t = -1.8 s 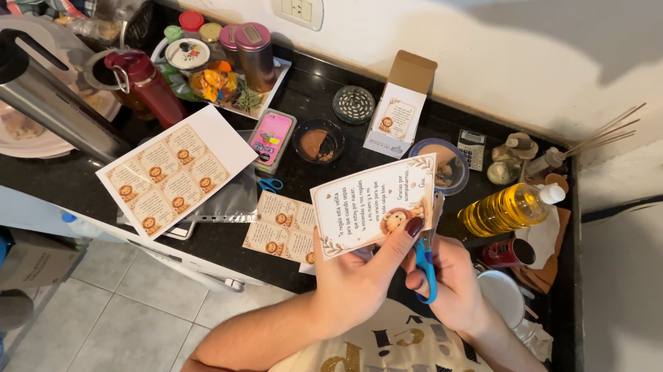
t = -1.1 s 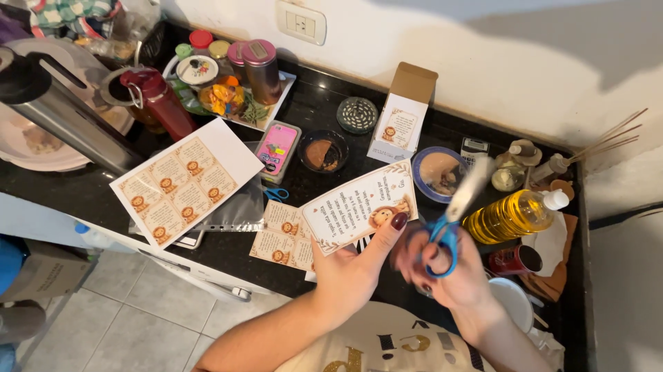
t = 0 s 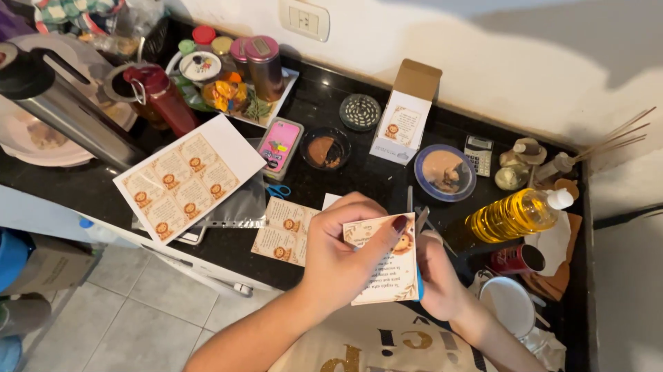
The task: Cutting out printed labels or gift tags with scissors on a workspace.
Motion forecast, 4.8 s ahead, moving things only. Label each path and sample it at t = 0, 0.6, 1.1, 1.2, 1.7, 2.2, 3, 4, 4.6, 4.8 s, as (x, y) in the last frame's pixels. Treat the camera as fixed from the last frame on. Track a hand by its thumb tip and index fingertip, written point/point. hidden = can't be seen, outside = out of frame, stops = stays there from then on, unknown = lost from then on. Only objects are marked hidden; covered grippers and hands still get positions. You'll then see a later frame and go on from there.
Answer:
large blue-handled scissors: (416, 229) (416, 228) (416, 229) (416, 228) (417, 225) (412, 225) (449, 216) (471, 156) (476, 170) (472, 173)
single lion gift tag: (383, 259) (381, 259) (381, 259) (382, 259) (381, 258) (375, 251) (368, 219) (419, 222) (394, 194) (394, 195)
left hand: (399, 227)/(394, 230) (393, 224)/(399, 227) (393, 224)/(400, 226) (394, 224)/(400, 227) (393, 225)/(398, 227) (385, 218)/(389, 215) (355, 198)/(362, 194) (392, 247)/(399, 245) (380, 220)/(387, 215) (383, 220)/(389, 216)
right hand: (393, 274)/(379, 256) (392, 260)/(381, 241) (388, 267)/(380, 251) (388, 267)/(378, 252) (388, 265)/(379, 253) (411, 256)/(386, 243) (414, 236)/(411, 234) (438, 184)/(443, 177) (443, 188)/(439, 186) (439, 191)/(434, 189)

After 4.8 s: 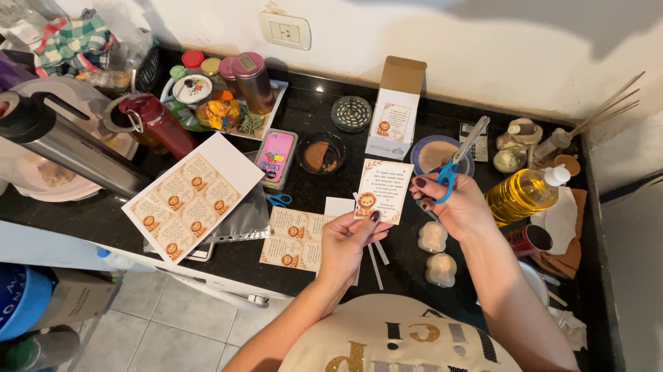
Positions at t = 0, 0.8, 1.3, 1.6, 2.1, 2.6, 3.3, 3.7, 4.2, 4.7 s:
large blue-handled scissors: (455, 161) (462, 182) (426, 251) stops
single lion gift tag: (382, 191) (379, 185) (353, 214) (369, 220) stops
left hand: (374, 217)/(380, 212) (370, 259)/(355, 188) (379, 223)/(386, 220) (389, 228)/(400, 215) (389, 229)/(399, 212) (389, 230)/(401, 214) (390, 231)/(401, 213) (392, 228)/(403, 214) (390, 227)/(401, 214) (390, 228)/(397, 214)
right hand: (425, 182)/(421, 181) (423, 203)/(421, 201) (418, 294)/(412, 245) (419, 302)/(423, 266) (421, 302)/(421, 268) (418, 301)/(419, 265) (420, 301)/(421, 276) (418, 299)/(412, 273) (416, 293)/(417, 279) (415, 293)/(415, 278)

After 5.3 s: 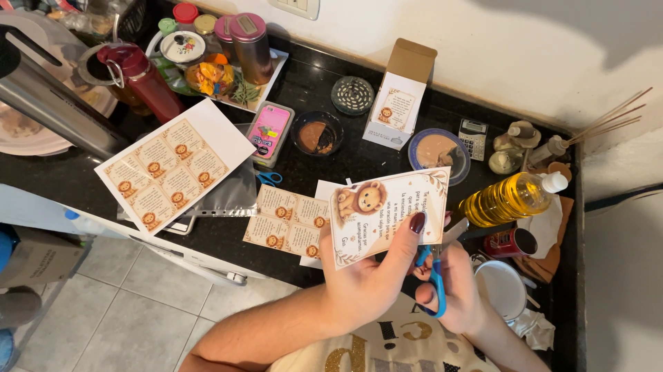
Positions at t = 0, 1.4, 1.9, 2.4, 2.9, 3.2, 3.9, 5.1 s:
large blue-handled scissors: (436, 250) (433, 234) (478, 211) (473, 203) (491, 198) (438, 240) (427, 237) (429, 236)
single lion gift tag: (388, 215) (367, 210) (371, 206) (365, 185) (402, 188) (387, 176) (392, 177) (393, 180)
left hand: (411, 226)/(423, 209) (395, 219)/(395, 204) (394, 210)/(399, 200) (391, 209)/(390, 192) (412, 235)/(420, 214) (404, 214)/(408, 199) (405, 218)/(420, 200) (409, 220)/(424, 205)
right hand: (427, 299)/(419, 267) (414, 272)/(416, 275) (430, 221)/(422, 211) (427, 223)/(416, 214) (439, 215)/(440, 215) (421, 268)/(414, 237) (413, 281)/(412, 237) (414, 278)/(408, 247)

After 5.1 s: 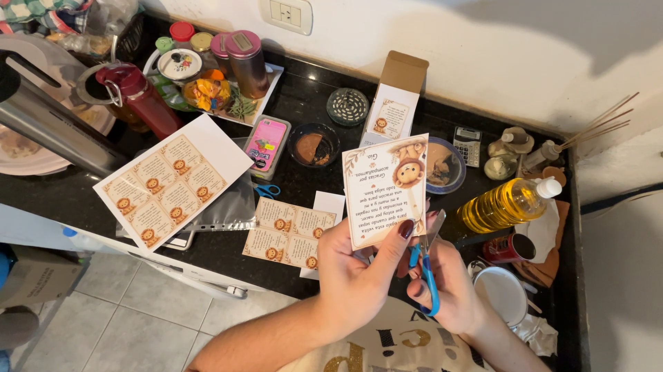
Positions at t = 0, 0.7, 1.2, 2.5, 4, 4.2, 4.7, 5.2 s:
large blue-handled scissors: (425, 245) (424, 246) (424, 246) (421, 246) (419, 235) (396, 234) (385, 212) (423, 122)
single lion gift tag: (386, 191) (386, 189) (388, 190) (386, 187) (377, 186) (360, 181) (360, 231) (397, 113)
left hand: (403, 230)/(418, 215) (401, 229)/(416, 218) (403, 228)/(418, 212) (401, 229)/(412, 221) (391, 226)/(395, 210) (376, 210)/(381, 187) (340, 250)/(347, 214) (313, 190)/(312, 180)
right hand: (411, 287)/(405, 256) (414, 294)/(405, 249) (405, 284)/(410, 269) (403, 278)/(405, 274) (403, 269)/(408, 273) (387, 255)/(387, 265) (377, 224)/(375, 208) (406, 132)/(405, 135)

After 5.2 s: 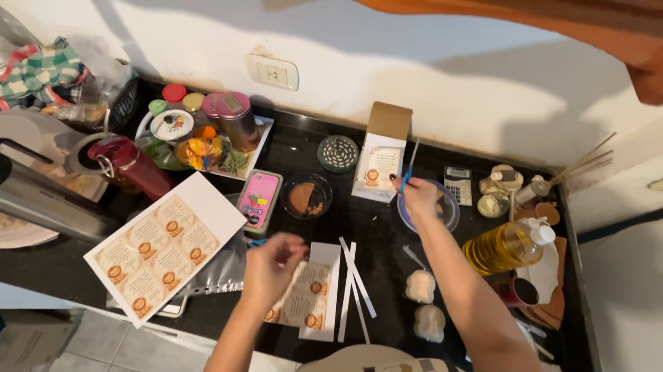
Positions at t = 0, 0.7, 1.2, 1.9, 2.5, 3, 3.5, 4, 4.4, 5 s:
large blue-handled scissors: (410, 168) (401, 246) (360, 252) (389, 233) (510, 260) (506, 326) (439, 363) (443, 371) (440, 365) (439, 367)
sheet of four lion gift tags: (298, 295) (298, 295) (286, 287) (325, 259) (408, 252) outside outside outside outside outside
left hand: (303, 251)/(301, 241) (240, 317)/(239, 311) (273, 334)/(256, 313) (268, 324)/(253, 311) (361, 304)/(343, 243) (380, 367)/(364, 292) outside/(392, 327) outside/(401, 345) outside/(403, 334) outside/(398, 320)
right hand: (394, 179)/(394, 181) (395, 251)/(381, 268) (348, 262)/(345, 262) (380, 254)/(377, 250) (468, 271)/(466, 262) (495, 355)/(470, 317) (426, 371)/(414, 365) outside/(415, 350) outside/(419, 347) outside

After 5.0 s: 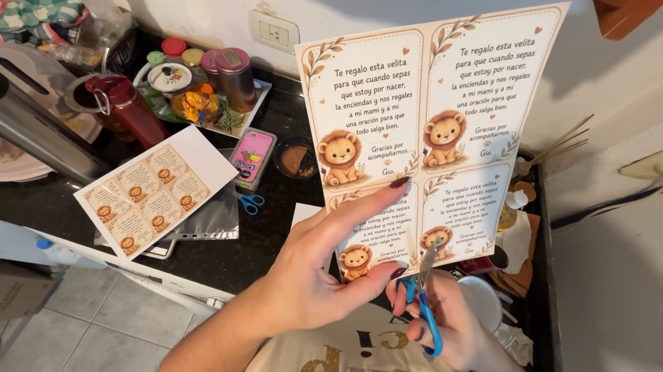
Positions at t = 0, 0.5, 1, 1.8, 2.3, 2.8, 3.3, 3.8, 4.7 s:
sheet of four lion gift tags: (421, 170) (420, 170) (420, 170) (425, 174) (430, 180) (424, 182) (421, 204) (424, 207) (426, 213)
left hand: (390, 270)/(394, 190) (391, 271)/(391, 191) (390, 270)/(391, 187) (393, 275)/(398, 192) (397, 280)/(403, 195) (393, 280)/(399, 194) (378, 247)/(397, 183) (383, 251)/(400, 184) (387, 260)/(405, 186)
right hand: (420, 337)/(401, 308) (406, 330)/(406, 315) (394, 330)/(410, 318) (403, 329)/(410, 315) (402, 319)/(411, 309) (402, 316)/(410, 305) (403, 314)/(400, 303) (401, 316)/(396, 297) (403, 310)/(400, 300)

